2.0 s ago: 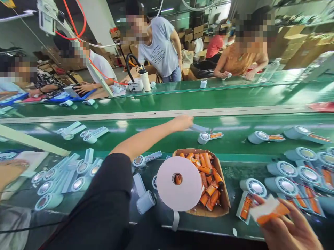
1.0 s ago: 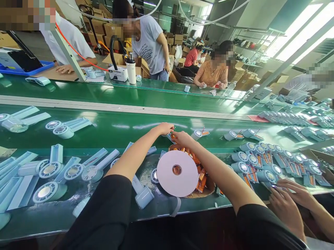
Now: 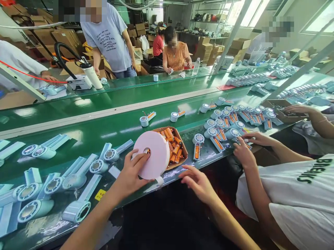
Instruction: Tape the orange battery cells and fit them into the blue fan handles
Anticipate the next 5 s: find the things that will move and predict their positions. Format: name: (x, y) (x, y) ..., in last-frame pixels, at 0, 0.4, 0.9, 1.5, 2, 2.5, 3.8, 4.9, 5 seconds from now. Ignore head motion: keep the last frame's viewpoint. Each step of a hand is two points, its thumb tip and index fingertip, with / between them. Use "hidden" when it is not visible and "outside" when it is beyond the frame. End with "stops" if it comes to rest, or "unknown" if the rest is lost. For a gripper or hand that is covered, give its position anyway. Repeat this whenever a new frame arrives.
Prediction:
white tape roll: (151, 155) (113, 154) (131, 160) (151, 161) (145, 157) (159, 155) (158, 159) stops
orange battery cell: hidden hidden (171, 139) (162, 164) (167, 160) (189, 136) (139, 116) (144, 124) (145, 123)
light blue fan housing: (116, 152) (116, 152) (116, 152) (116, 152) (116, 152) (116, 152) (138, 126) (140, 125) (141, 124)
left hand: (147, 173)/(151, 154) (123, 173)/(113, 154) (129, 179)/(129, 161) (139, 178)/(154, 164) (147, 177)/(152, 161) (155, 177)/(155, 154) (139, 130)/(140, 129) (144, 122)/(145, 123) (145, 122)/(146, 123)
right hand: (181, 178)/(177, 172) (161, 168)/(161, 164) (177, 133)/(175, 132) (162, 154)/(176, 152) (172, 155)/(176, 142) (199, 131)/(208, 121) (145, 124)/(143, 117) (147, 125)/(147, 127) (149, 124)/(149, 125)

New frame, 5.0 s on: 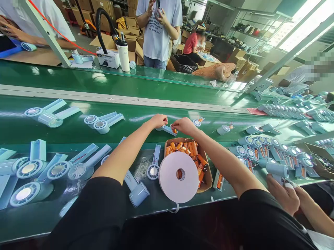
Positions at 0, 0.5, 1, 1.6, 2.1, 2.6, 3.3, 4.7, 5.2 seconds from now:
white tape roll: (178, 177) (178, 177) (177, 172) (135, 164) (151, 173) (167, 183) (168, 176) (185, 168) (185, 168)
orange battery cell: (175, 130) (174, 127) (208, 151) stops
orange battery cell: hidden hidden hidden hidden (202, 154) (224, 196) (229, 202) (247, 202) (237, 200)
light blue fan housing: (166, 128) (170, 127) (200, 146) stops
light blue fan housing: (154, 167) (154, 167) (154, 167) (154, 167) hidden hidden hidden (153, 158) (148, 156)
left hand: (166, 124)/(166, 125) (169, 123)/(169, 123) (165, 199)/(180, 178) (142, 183)/(142, 170) (144, 193)/(151, 182) (153, 205)/(169, 188) (164, 197)/(171, 182) (141, 165)/(145, 164) (136, 161)/(146, 159)
right hand: (172, 128)/(170, 129) (171, 129)/(169, 129) (225, 208)/(220, 219) (179, 207)/(172, 202) (198, 154)/(197, 148) (210, 193)/(217, 195) (207, 188)/(201, 173) (233, 200)/(241, 189) (226, 199)/(232, 186)

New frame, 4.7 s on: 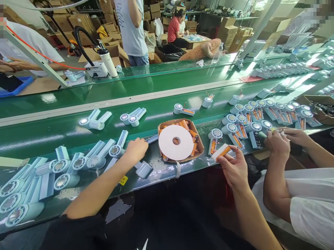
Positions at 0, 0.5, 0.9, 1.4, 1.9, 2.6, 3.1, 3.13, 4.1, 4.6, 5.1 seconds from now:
white tape roll: (176, 142) (176, 142) (176, 142) (176, 142) (176, 142) (176, 142) (176, 142) (176, 142) (164, 143) (135, 147) (151, 152)
orange battery cell: (223, 152) (214, 153) (217, 155) (220, 126) (185, 101) (181, 108) (184, 108) (184, 108) (198, 111) stops
orange battery cell: hidden hidden hidden hidden hidden hidden hidden hidden hidden (179, 144) (187, 147)
light blue fan housing: (148, 141) (144, 141) (143, 144) (164, 107) (174, 111) (177, 110) (178, 109) (178, 109) (191, 109) stops
left hand: (140, 149)/(144, 149) (136, 148)/(145, 145) (142, 146)/(141, 148) (159, 113)/(159, 114) (173, 112)/(172, 112) (177, 108)/(177, 108) (179, 108)/(179, 108) (179, 108)/(179, 108) (162, 163)/(163, 144) (142, 163)/(136, 149) (147, 168)/(152, 155)
right hand: (216, 155)/(225, 147) (210, 156)/(217, 147) (212, 158)/(219, 150) (217, 141)/(224, 135) (182, 111)/(181, 105) (180, 116)/(179, 110) (179, 118)/(179, 115) (178, 118)/(179, 115) (182, 171)/(178, 166) (182, 149)/(173, 149) (182, 150)/(179, 142)

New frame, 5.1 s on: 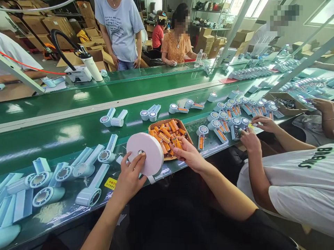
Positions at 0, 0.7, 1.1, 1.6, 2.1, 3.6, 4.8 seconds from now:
white tape roll: (145, 153) (147, 148) (154, 147) (172, 148) (167, 138) (162, 138) (164, 140)
orange battery cell: (178, 144) (174, 142) (212, 126) (202, 131) (213, 119) (220, 137) (142, 124)
light blue fan housing: (154, 114) (154, 114) (154, 114) (154, 114) (154, 114) (154, 114) (135, 130)
left hand: (141, 170)/(146, 156) (144, 164)/(152, 152) (164, 164)/(162, 148) (172, 167)/(177, 152) (165, 156)/(173, 141) (175, 127)/(173, 125) (138, 127)/(137, 126)
right hand: (173, 147)/(171, 141) (169, 148)/(171, 140) (205, 126)/(206, 128) (201, 129)/(205, 127) (210, 119)/(214, 117) (217, 137)/(221, 130) (140, 127)/(137, 122)

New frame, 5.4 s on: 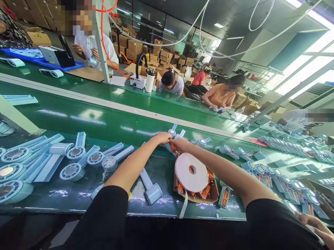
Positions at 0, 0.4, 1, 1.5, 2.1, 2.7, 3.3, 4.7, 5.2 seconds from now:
white tape roll: (191, 172) (191, 172) (191, 172) (191, 172) (194, 172) (179, 161) (172, 174) (189, 185) (189, 185)
orange battery cell: (173, 147) (175, 146) (174, 144) (177, 145) (205, 147) stops
orange battery cell: hidden hidden hidden hidden hidden hidden (212, 172) (247, 207) (217, 172)
light blue fan housing: (169, 146) (171, 145) (172, 143) (174, 144) (200, 145) stops
light blue fan housing: (202, 142) (202, 142) (202, 142) (202, 142) (202, 142) (202, 142) (202, 142) (236, 142) (217, 143)
left hand: (171, 144)/(170, 141) (171, 143)/(170, 141) (174, 142)/(172, 140) (177, 141)/(174, 140) (192, 170)/(195, 156) (172, 179)/(182, 162) (160, 187)/(176, 176) (232, 153)/(228, 147) (213, 149)/(215, 144)
right hand: (172, 152)/(169, 144) (174, 145)/(173, 145) (173, 146)/(172, 145) (178, 147)/(177, 146) (227, 168)/(219, 172) (183, 234)/(181, 240) (204, 171)/(200, 163) (249, 211)/(245, 202) unknown

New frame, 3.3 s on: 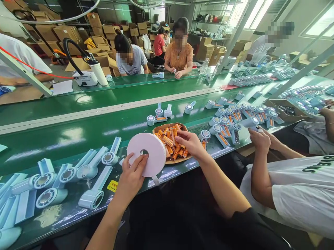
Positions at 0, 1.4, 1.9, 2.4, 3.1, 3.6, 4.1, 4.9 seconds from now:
white tape roll: (147, 154) (168, 155) stops
orange battery cell: (177, 135) (215, 146) (184, 133) (145, 116) (142, 118) (142, 125) (157, 120) (157, 120)
light blue fan housing: (189, 108) (197, 100) (179, 109) (162, 116) (140, 124) (139, 124) (143, 117) (149, 118)
light blue fan housing: (159, 110) (159, 110) (159, 110) (159, 110) (159, 110) (159, 110) (159, 110) (132, 140)
light blue fan housing: (168, 112) (168, 112) (168, 112) (168, 112) (168, 112) (168, 112) (186, 109) (146, 126)
left hand: (140, 169)/(148, 154) (201, 110)/(198, 106) (181, 114)/(183, 109) unknown
right hand: (172, 138)/(170, 132) (215, 150)/(215, 144) unknown

